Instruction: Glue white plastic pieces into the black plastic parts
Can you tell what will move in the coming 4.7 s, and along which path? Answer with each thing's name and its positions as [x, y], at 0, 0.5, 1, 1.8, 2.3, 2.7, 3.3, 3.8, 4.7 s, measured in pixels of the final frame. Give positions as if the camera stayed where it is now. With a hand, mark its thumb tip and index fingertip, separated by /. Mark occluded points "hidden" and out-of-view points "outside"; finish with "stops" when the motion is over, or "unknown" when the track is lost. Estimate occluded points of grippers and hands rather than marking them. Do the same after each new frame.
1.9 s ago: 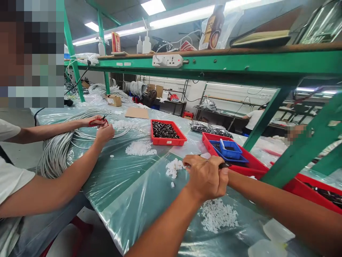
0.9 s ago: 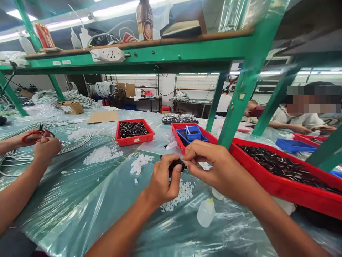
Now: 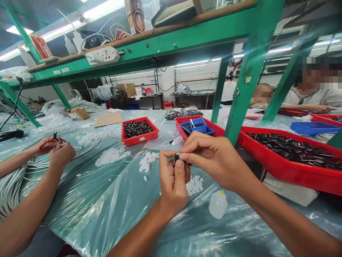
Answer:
small black plastic part: [177, 158] [175, 155] [178, 154] [182, 157] [183, 158] [182, 157] [182, 155] [183, 153] [183, 153]
left hand: [179, 157]/[178, 160] [181, 154]/[177, 158] [184, 154]/[181, 154] [186, 156]/[184, 157] [186, 156]/[185, 158] [186, 155]/[185, 156] [187, 154]/[186, 156] [188, 152]/[186, 155] [189, 151]/[186, 155]
right hand: [179, 155]/[181, 159] [181, 148]/[182, 152] [187, 147]/[183, 144] [200, 172]/[196, 173] [195, 147]/[189, 152] [192, 148]/[188, 148] stops

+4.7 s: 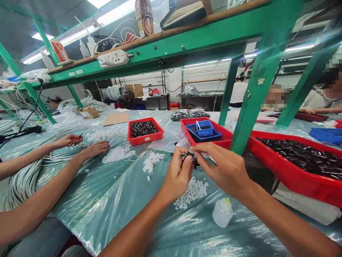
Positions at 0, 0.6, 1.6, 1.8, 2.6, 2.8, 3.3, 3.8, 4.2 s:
right hand: [198, 151]/[192, 151] [199, 152]/[191, 152] [202, 146]/[193, 143] [200, 148]/[193, 146] [198, 156]/[194, 158] [197, 158]/[193, 159] [195, 164]/[192, 161] [198, 163]/[199, 165] [194, 169]/[184, 159]

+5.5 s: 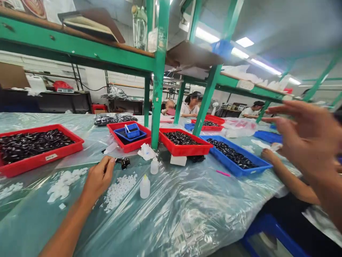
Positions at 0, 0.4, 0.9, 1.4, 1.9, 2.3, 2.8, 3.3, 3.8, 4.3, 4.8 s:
translucent glue bottle with white nozzle: [154, 166] [154, 166] [154, 166] [158, 160] [159, 161] [161, 161] [166, 165] [168, 165] [169, 167] [171, 168] [171, 171]
small black plastic part: hidden hidden hidden [120, 154] [133, 160] [136, 163] [143, 165] stops
left hand: [116, 159]/[114, 164] [106, 155]/[105, 166] [108, 172]/[109, 170] [121, 155]/[123, 155] [133, 162]/[139, 156] [137, 164]/[144, 159] [142, 167]/[148, 161] stops
right hand: [271, 128]/[270, 107] [169, 151]/[162, 152] [158, 163]/[160, 158] [158, 163]/[155, 157] [162, 163]/[156, 156] [163, 164]/[162, 153] [168, 168]/[165, 157] [169, 168]/[167, 154] [170, 169]/[169, 155] [172, 169]/[170, 155] [171, 175]/[167, 157]

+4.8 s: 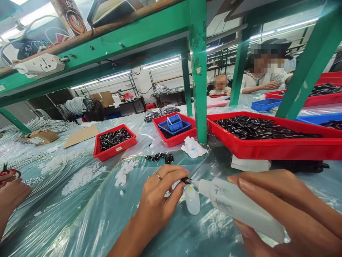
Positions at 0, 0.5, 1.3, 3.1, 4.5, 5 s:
translucent glue bottle with white nozzle: [240, 206] [240, 210] [218, 167] [185, 158] stops
small black plastic part: [186, 181] [186, 180] [170, 162] [118, 152] [147, 151] [152, 157]
left hand: [181, 181]/[190, 174] [183, 182]/[190, 175] [170, 165]/[174, 161] [119, 150]/[119, 146] [148, 156]/[150, 152] [155, 161]/[156, 157]
right hand: [240, 213]/[230, 183] [246, 212]/[240, 194] [211, 175]/[215, 160] [133, 161]/[134, 157] [139, 154]/[142, 153] unknown

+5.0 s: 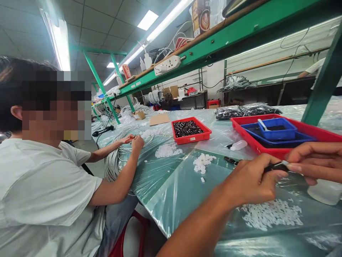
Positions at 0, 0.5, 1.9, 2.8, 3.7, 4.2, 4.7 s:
small black plastic part: [276, 168] [268, 161] [263, 175] [271, 170] [290, 180] [295, 182] [292, 176]
left hand: [284, 176]/[287, 171] [278, 165]/[277, 167] [268, 163]/[263, 174] [278, 171]/[273, 177] [300, 183]/[296, 187] [302, 185]/[303, 189] [298, 177]/[293, 181]

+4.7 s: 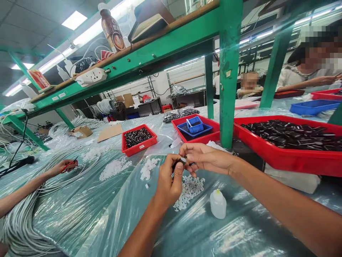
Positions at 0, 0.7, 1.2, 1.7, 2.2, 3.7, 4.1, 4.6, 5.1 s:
translucent glue bottle with white nozzle: hidden hidden [216, 163] [216, 163] [216, 163] [216, 163] [214, 159] [253, 178] [261, 186]
small black plastic part: [179, 162] [178, 162] [181, 162] [259, 169] hidden hidden hidden hidden hidden
small black plastic part: hidden hidden hidden hidden hidden hidden hidden [189, 161] [203, 176]
left hand: [181, 162]/[183, 164] [182, 162]/[184, 162] [181, 161]/[184, 162] [185, 169]/[183, 162] [169, 159]/[170, 163] [179, 169]/[183, 166] [176, 168]/[181, 164] [189, 163]/[192, 157] [205, 178]/[215, 173]
right hand: [185, 155]/[183, 155] [182, 159]/[184, 157] [182, 159]/[184, 157] [238, 171]/[233, 171] unknown

